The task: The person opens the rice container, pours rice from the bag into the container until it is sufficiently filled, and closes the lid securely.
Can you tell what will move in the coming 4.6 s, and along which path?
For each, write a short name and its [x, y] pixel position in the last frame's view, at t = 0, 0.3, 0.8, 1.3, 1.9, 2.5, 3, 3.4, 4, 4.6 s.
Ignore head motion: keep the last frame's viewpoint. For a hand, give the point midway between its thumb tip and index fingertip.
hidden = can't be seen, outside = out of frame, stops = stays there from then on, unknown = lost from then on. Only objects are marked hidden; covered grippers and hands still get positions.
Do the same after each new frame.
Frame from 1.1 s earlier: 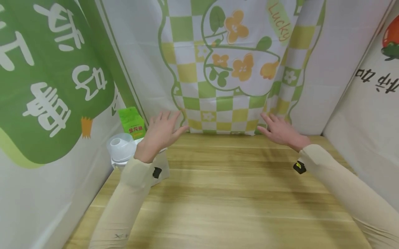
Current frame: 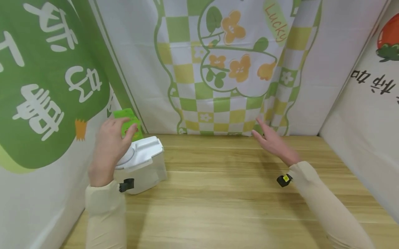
clear plastic rice container with white lid: [138, 165] [138, 165] [138, 165] [139, 165] [147, 162] [168, 158] [182, 158] [193, 156] [208, 155] [222, 155]
left hand: [130, 123] [120, 123] [125, 133] [125, 138] [133, 134] [151, 129] [167, 129] [179, 126] [196, 127] [210, 128]
right hand: [248, 124] [246, 126] [243, 129] [242, 130] [239, 133] [233, 135] [226, 138] [222, 142] [226, 144] [236, 146]

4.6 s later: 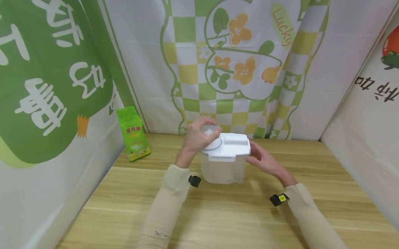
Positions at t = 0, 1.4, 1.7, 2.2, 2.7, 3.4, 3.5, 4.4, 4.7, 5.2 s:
clear plastic rice container with white lid: [224, 157] [237, 159] stops
left hand: [213, 129] [229, 132] [228, 131] [216, 130] [212, 131] [210, 138] [210, 140] [218, 135] stops
right hand: [238, 148] [247, 151] [247, 151] [247, 151] [250, 149] [250, 151] [249, 152] [246, 164] stops

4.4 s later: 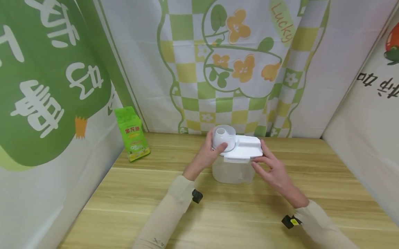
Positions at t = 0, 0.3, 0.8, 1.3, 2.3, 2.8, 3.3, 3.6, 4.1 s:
left hand: [217, 134] [217, 136] [217, 137] [217, 137] [216, 140] [216, 141] stops

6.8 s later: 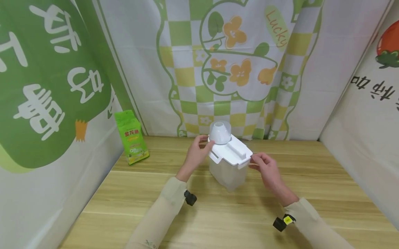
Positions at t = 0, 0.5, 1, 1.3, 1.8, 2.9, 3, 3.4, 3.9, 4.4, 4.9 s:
left hand: [206, 139] [206, 138] [210, 144] [215, 148] [219, 150] [219, 151] [219, 151] [219, 151] [218, 153] [214, 153] [218, 154]
right hand: [245, 156] [242, 158] [241, 159] [241, 160] [240, 160] [241, 161] [241, 161] [240, 162] [241, 164] [240, 165] [237, 167]

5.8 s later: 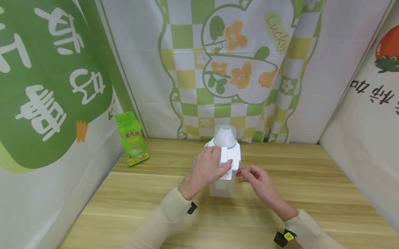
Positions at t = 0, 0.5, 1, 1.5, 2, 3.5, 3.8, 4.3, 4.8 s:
left hand: [219, 158] [218, 157] [213, 157] [213, 151] stops
right hand: [234, 171] [241, 163] [242, 157] stops

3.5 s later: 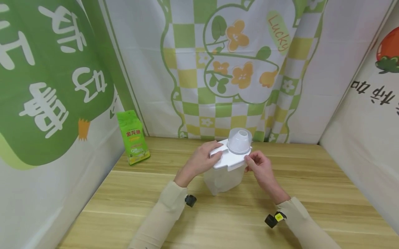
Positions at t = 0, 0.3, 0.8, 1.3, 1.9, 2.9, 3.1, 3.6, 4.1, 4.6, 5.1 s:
left hand: [216, 149] [216, 149] [216, 149] [216, 150] [216, 151] [209, 150] [208, 150] [203, 146] [206, 143] stops

